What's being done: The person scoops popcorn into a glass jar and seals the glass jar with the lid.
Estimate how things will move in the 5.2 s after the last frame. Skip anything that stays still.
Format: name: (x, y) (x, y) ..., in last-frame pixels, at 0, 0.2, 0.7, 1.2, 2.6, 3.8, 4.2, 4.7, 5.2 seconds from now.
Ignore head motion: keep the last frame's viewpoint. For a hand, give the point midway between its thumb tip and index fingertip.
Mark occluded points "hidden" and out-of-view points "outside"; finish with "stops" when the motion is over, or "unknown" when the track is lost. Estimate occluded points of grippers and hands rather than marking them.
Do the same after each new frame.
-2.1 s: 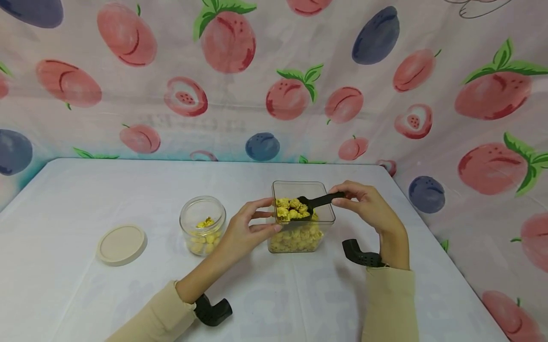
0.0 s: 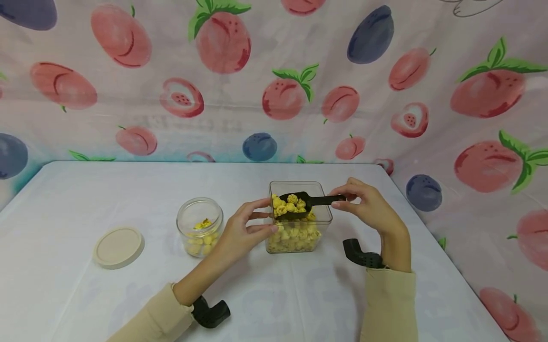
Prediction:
black plastic scoop: (308, 201) (309, 200) (310, 197) (311, 196) (313, 194) (295, 185) (285, 184) (274, 186) (261, 189)
left hand: (276, 212) (276, 212) (275, 212) (275, 212) (276, 212) (241, 191) (220, 195) (201, 206) (195, 213)
right hand: (332, 201) (333, 200) (334, 197) (334, 196) (337, 195) (323, 188) (312, 187) (303, 188) (290, 191)

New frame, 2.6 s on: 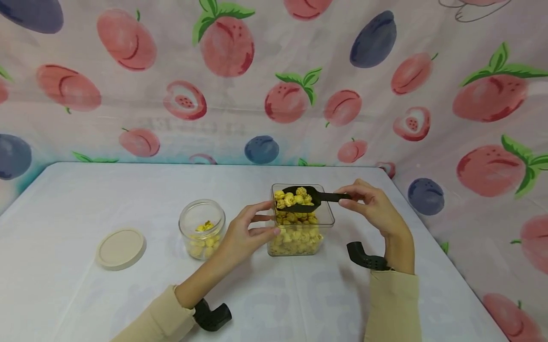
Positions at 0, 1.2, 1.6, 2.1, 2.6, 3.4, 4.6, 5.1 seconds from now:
black plastic scoop: (315, 197) (298, 188) (288, 187) (277, 188) (264, 192) (252, 199) stops
left hand: (278, 214) (244, 193) (223, 197) (203, 208) (197, 215) stops
right hand: (339, 198) (325, 190) (315, 190) (305, 191) (292, 193) (279, 197) (276, 198) (274, 196)

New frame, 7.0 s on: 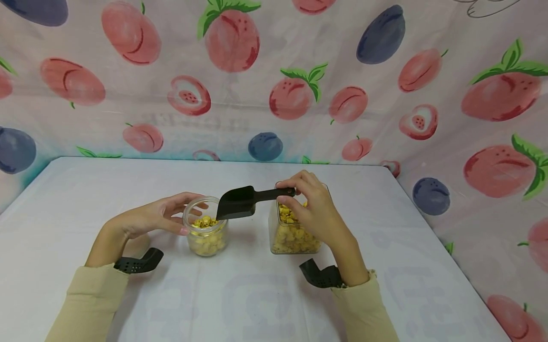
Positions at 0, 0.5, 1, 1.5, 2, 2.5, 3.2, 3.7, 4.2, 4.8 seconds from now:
black plastic scoop: (251, 199) (254, 191) (268, 180) (287, 173) (302, 168) (314, 169) (326, 170) (331, 178) (333, 179) (328, 192)
left hand: (201, 214) (201, 213) (201, 213) (199, 211) (203, 203) (229, 196) (262, 197) (275, 209) (278, 213) (280, 213)
right hand: (279, 195) (284, 189) (300, 180) (319, 174) (334, 171) (346, 172) (358, 174) (359, 174) (362, 163) (340, 165)

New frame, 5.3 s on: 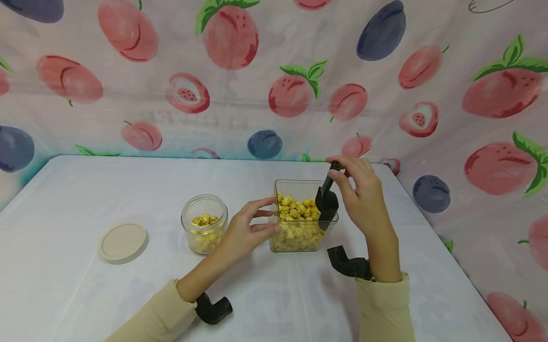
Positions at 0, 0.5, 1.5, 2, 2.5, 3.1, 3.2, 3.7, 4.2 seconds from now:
black plastic scoop: (327, 195) (320, 202) (322, 204) (318, 206) (319, 204) (314, 209) (315, 209) (318, 204) (315, 211)
right hand: (330, 168) (318, 176) (332, 181) (332, 185) (337, 181) (333, 192) (335, 192) (340, 187) (336, 200)

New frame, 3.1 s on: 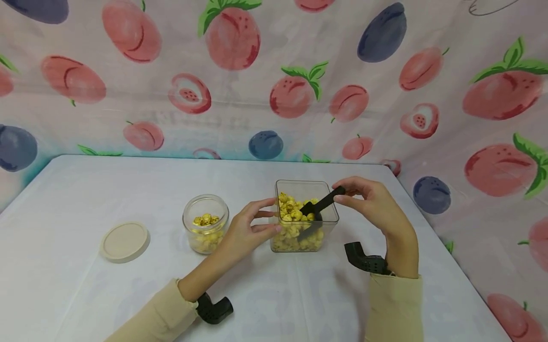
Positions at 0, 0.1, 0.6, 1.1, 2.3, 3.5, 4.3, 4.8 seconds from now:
black plastic scoop: (315, 209) (316, 209) (318, 204) (316, 211) (316, 201) (312, 198) (312, 197) (314, 194)

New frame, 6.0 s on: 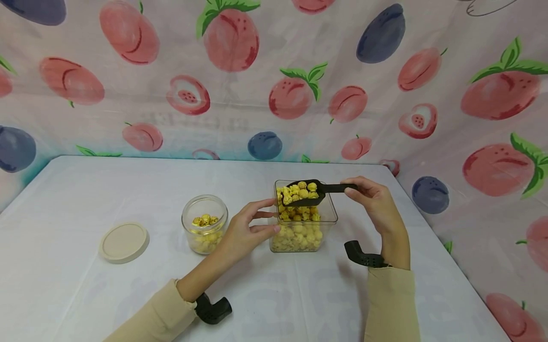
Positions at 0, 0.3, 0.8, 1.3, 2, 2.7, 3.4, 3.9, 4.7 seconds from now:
black plastic scoop: (319, 190) (322, 189) (323, 187) (316, 183) (307, 179) (300, 178) (286, 179) (271, 182) (254, 192)
right hand: (343, 188) (345, 187) (347, 185) (341, 180) (335, 177) (328, 175) (315, 176) (298, 179) (281, 187)

